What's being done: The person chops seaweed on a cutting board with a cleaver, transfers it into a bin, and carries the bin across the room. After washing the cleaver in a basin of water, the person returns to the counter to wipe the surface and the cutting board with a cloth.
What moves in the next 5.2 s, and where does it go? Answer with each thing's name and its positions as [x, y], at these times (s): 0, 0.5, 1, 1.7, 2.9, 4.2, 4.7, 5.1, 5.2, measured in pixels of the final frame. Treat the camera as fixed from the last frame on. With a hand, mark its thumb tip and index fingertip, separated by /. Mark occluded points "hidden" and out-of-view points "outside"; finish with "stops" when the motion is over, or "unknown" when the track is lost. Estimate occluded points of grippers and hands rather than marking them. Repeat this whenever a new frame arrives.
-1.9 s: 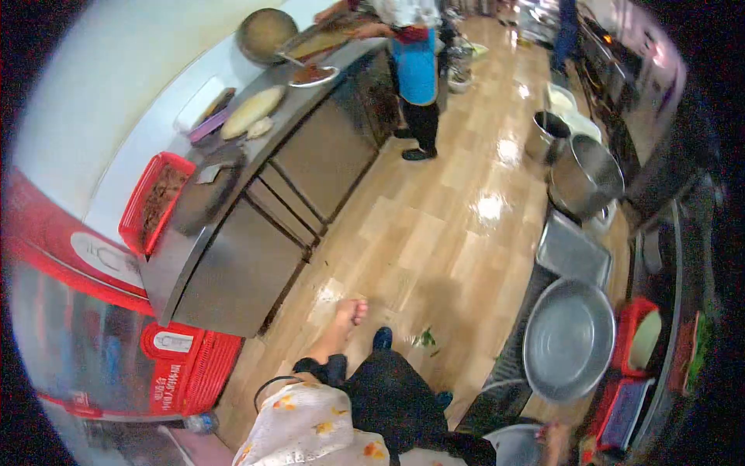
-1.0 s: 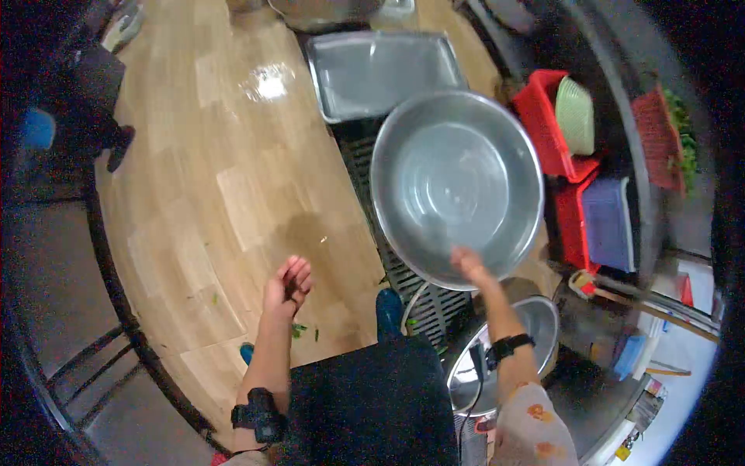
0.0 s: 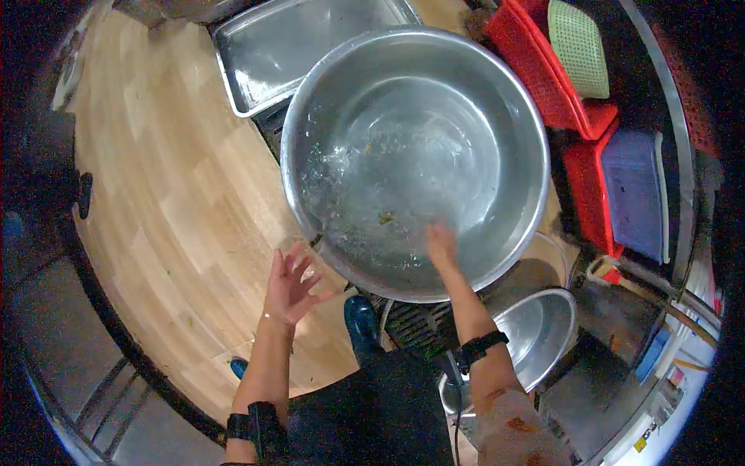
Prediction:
steel cleaver with wooden handle: [92, 459] [92, 459] [92, 459] [92, 459] [92, 459] hidden outside outside outside
left hand: [274, 251]/[301, 243] [306, 293]/[308, 277] [301, 284]/[300, 258] [135, 419]/[151, 377] [132, 461]/[134, 460] outside unknown
right hand: [419, 231]/[426, 218] [266, 327]/[259, 316] [412, 221]/[408, 225] [86, 262]/[99, 262] [110, 457]/[109, 449] [85, 451]/[81, 442] unknown

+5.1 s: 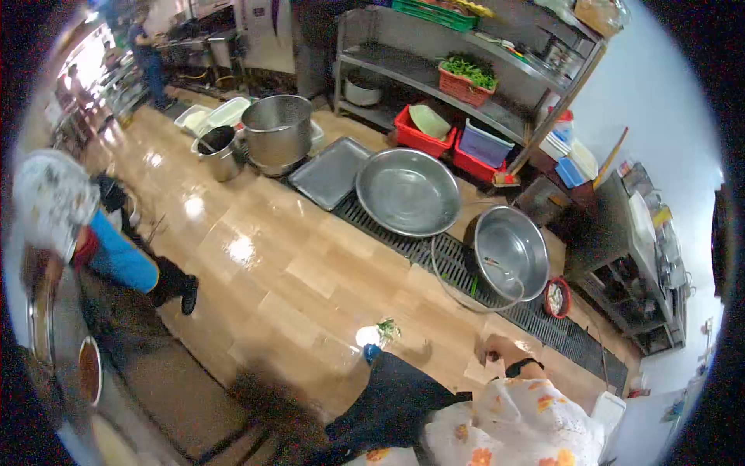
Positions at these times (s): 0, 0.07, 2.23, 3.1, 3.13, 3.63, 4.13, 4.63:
steel cleaver with wooden handle: [470, 361] [480, 347] [404, 208] [400, 222] [401, 223] [412, 210] [419, 199] [408, 203]

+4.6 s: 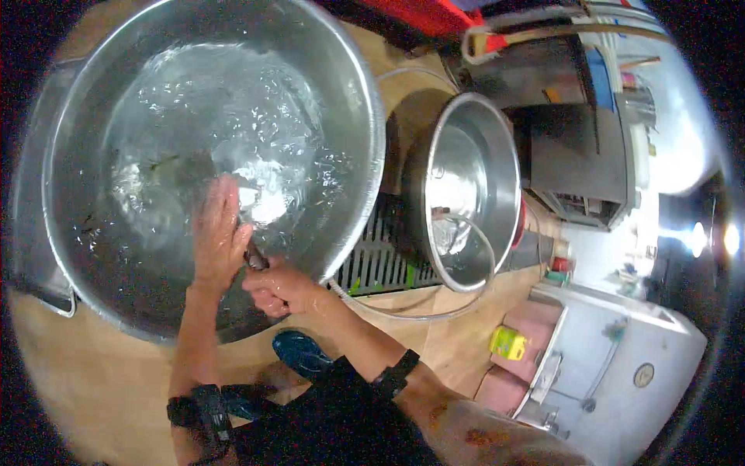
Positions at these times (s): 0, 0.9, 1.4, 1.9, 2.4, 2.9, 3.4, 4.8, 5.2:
steel cleaver with wooden handle: [204, 190] [247, 203] [222, 423] hidden hidden hidden hidden hidden hidden
left hand: [244, 221]/[232, 184] [151, 410]/[127, 395] unknown
right hand: [243, 284]/[264, 286] [274, 271]/[281, 258] unknown

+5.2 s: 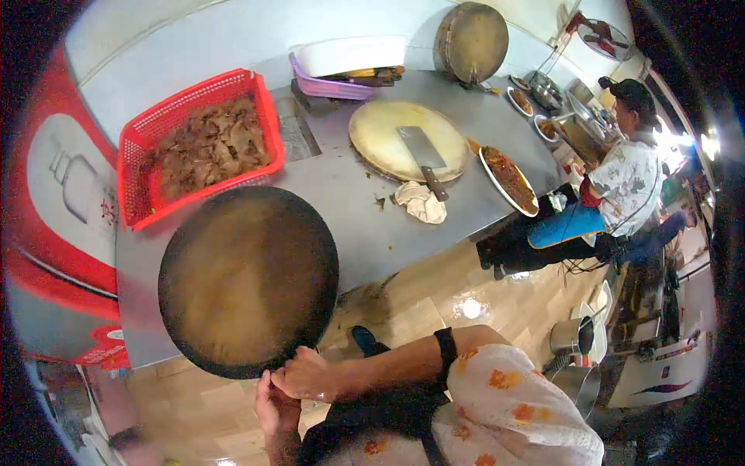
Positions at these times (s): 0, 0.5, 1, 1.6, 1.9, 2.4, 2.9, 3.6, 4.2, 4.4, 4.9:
dark round cutting board: [248, 282] [252, 280] [252, 280] [252, 280] [252, 280] [252, 280] [252, 280] [256, 289] [284, 276] [310, 259] [314, 251]
beige wiping cloth: [420, 202] [412, 195] [342, 153] [384, 209] [425, 256] [386, 198] [411, 229] [345, 176] [396, 222] [423, 228] [423, 228]
left hand: [265, 373]/[277, 380] [249, 374]/[262, 373] [288, 383]/[295, 379] [358, 304]/[364, 308] [355, 309]/[360, 313] [330, 345]/[333, 346] [306, 367]/[310, 367] [175, 349]/[176, 352] [203, 285]/[185, 295] [227, 263]/[204, 270] [237, 255]/[213, 254]
right hand: [292, 390]/[284, 380] [416, 207]/[412, 185] [344, 126]/[336, 120] [397, 203]/[387, 194] [439, 241]/[429, 232] [409, 201]/[400, 188] [426, 233]/[418, 220] [358, 170]/[349, 161] [397, 218]/[392, 205] [397, 204]/[397, 195] [365, 60]/[360, 32]

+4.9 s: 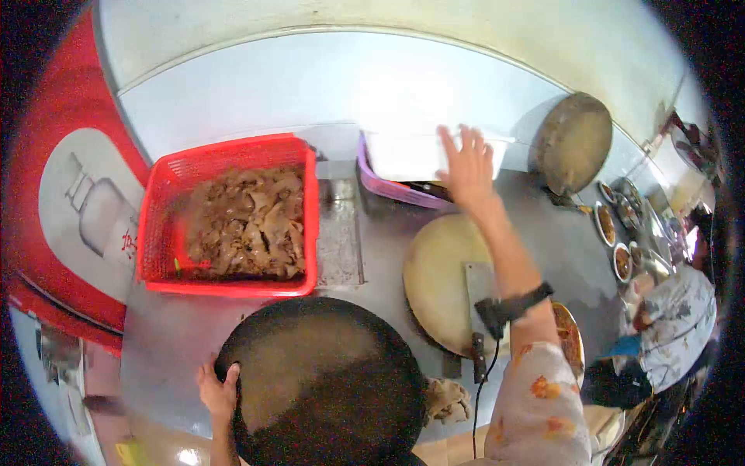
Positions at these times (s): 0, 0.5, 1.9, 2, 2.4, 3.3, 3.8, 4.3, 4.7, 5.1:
steel cleaver with wooden handle: [481, 303] [481, 303] [481, 303] [481, 303] [481, 303] [481, 303] hidden hidden hidden [475, 349]
dark round cutting board: [320, 384] [312, 392] [295, 394] [300, 395] [322, 385] stops
beige wiping cloth: [447, 400] [447, 400] [417, 391] [429, 387] [447, 390] stops
white plastic bin: [431, 156] [431, 156] [431, 156] [431, 156] [431, 156] [365, 184] [451, 249] [472, 273] [477, 270] [481, 278]
left hand: [235, 369]/[212, 356] [229, 441]/[215, 435] [228, 443]/[210, 428] [233, 450]/[217, 433] [259, 446]/[232, 435] [198, 399]/[189, 386] [209, 393]/[201, 384] [206, 369]/[199, 360] [268, 317]/[262, 299] [266, 327]/[255, 303]
right hand: [443, 174]/[444, 132] [371, 275]/[371, 250] [427, 391]/[431, 377] [430, 391]/[433, 376] [456, 187]/[466, 145] [381, 263]/[404, 236] [422, 308]/[429, 297] [442, 317]/[453, 296] [458, 334]/[478, 308] [471, 365]/[487, 361]

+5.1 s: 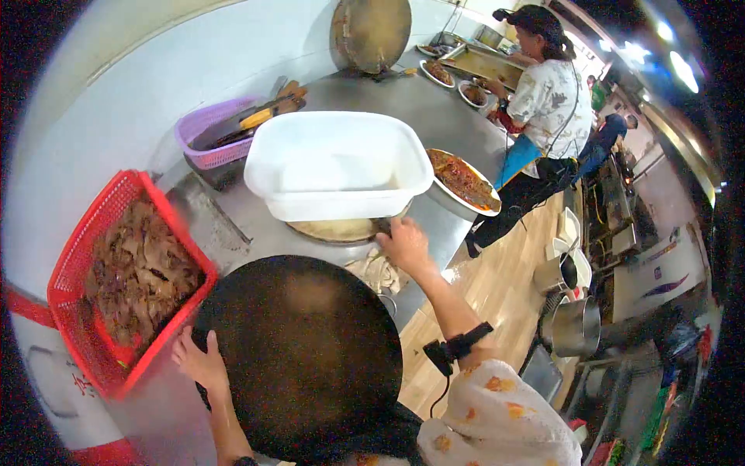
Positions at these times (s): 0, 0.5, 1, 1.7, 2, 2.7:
steel cleaver with wooden handle: [381, 225] [375, 218] [473, 225] [473, 226] [460, 272] [303, 299]
white plastic bin: [338, 164] [350, 149] [283, 225] [272, 212] [321, 158] [321, 158]
left hand: [210, 336]/[187, 325] [323, 199]/[321, 193] [268, 264]/[271, 262] [293, 235]/[294, 220] [269, 271]/[256, 253] [249, 296]/[234, 279]
right hand: [384, 235]/[394, 223] [397, 239]/[403, 227] [497, 275]/[504, 270] [482, 264]/[484, 265] [429, 295]/[436, 289] [351, 367]/[358, 355]

